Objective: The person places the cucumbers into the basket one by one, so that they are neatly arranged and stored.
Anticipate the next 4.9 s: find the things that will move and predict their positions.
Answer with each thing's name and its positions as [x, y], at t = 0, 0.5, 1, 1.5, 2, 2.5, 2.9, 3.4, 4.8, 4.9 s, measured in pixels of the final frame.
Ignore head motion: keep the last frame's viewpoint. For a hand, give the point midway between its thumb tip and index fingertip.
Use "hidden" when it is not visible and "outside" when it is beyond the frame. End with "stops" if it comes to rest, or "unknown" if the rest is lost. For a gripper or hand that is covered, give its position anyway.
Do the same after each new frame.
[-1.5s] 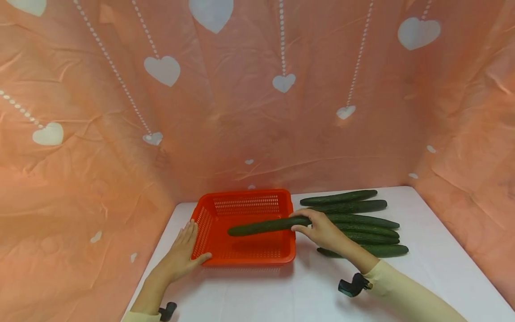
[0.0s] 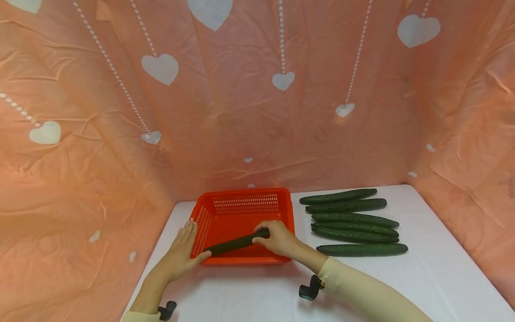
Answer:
dark green cucumber: [362, 250] [362, 250] [362, 250] [362, 250] [362, 250] [362, 250] [362, 250] [361, 252] [335, 223] [329, 221]
right hand: [249, 237] [268, 226] [305, 228] [343, 233] [373, 242] [385, 253] [386, 255] [382, 261] [353, 227] [348, 226]

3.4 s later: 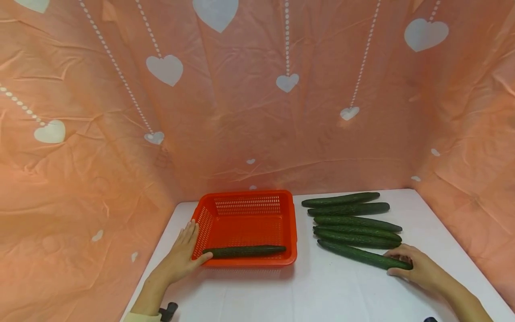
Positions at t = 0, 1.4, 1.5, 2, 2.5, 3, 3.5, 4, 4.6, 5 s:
dark green cucumber: [364, 257] [338, 227] [332, 225] [306, 224] [282, 222] [258, 225] [244, 230] [239, 236] [246, 228] [251, 216]
right hand: [384, 265] [356, 232] [350, 230] [323, 226] [297, 223] [272, 225] [255, 228] [249, 233] [250, 226] [262, 221]

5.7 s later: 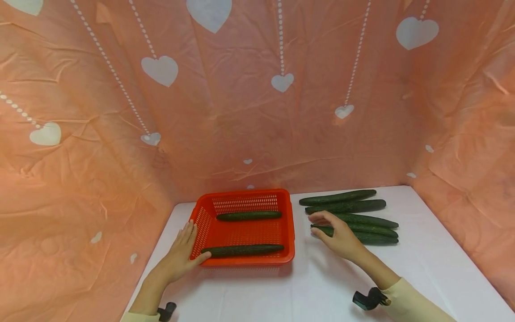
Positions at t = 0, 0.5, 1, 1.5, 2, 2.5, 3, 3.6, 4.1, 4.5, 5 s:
dark green cucumber: [360, 238] [360, 238] [360, 238] [354, 237] [352, 242] [351, 240] [348, 230] [336, 214] [303, 215] [280, 218] [256, 225]
right hand: [306, 226] [341, 231] [362, 237] [371, 242] [370, 250] [368, 244] [366, 235] [354, 219] [320, 218] [296, 219] [270, 223]

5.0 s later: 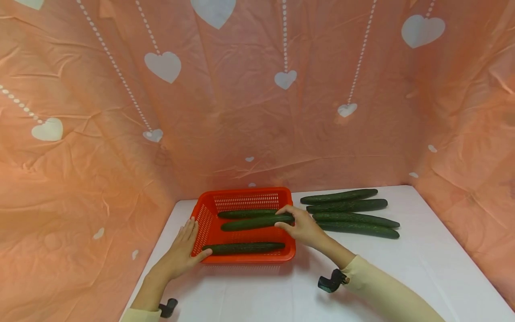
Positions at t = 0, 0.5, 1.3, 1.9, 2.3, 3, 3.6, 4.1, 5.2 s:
dark green cucumber: [257, 223] [242, 231] [239, 238] [248, 235] stops
right hand: [271, 221] [255, 227] [247, 229] [270, 218] [297, 219] [341, 224] [370, 228] [377, 232] [372, 242]

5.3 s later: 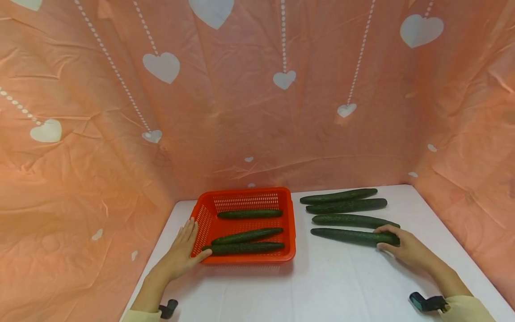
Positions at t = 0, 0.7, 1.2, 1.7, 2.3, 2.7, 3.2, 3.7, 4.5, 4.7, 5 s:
dark green cucumber: [356, 237] [349, 218] [321, 212] [294, 210] [266, 206] [251, 212] [241, 215] [240, 220] [247, 224] stops
right hand: [372, 240] [367, 222] [339, 215] [311, 212] [283, 208] [264, 211] [253, 212] [250, 216] [278, 202] [291, 203] [311, 207]

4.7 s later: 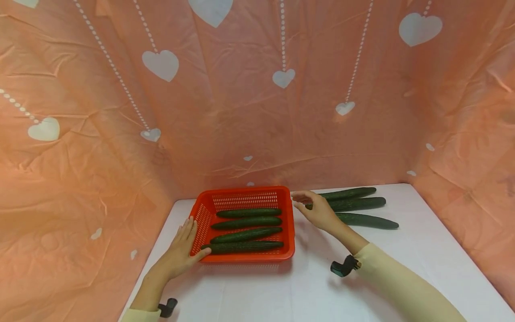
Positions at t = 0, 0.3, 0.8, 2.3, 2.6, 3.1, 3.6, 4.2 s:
dark green cucumber: [355, 219] [355, 219] [355, 219] [351, 220] [351, 222] [352, 219] [350, 211] [324, 205]
right hand: [290, 201] [310, 206] [342, 211] [370, 225] [371, 228] [370, 224] [369, 216] [341, 207]

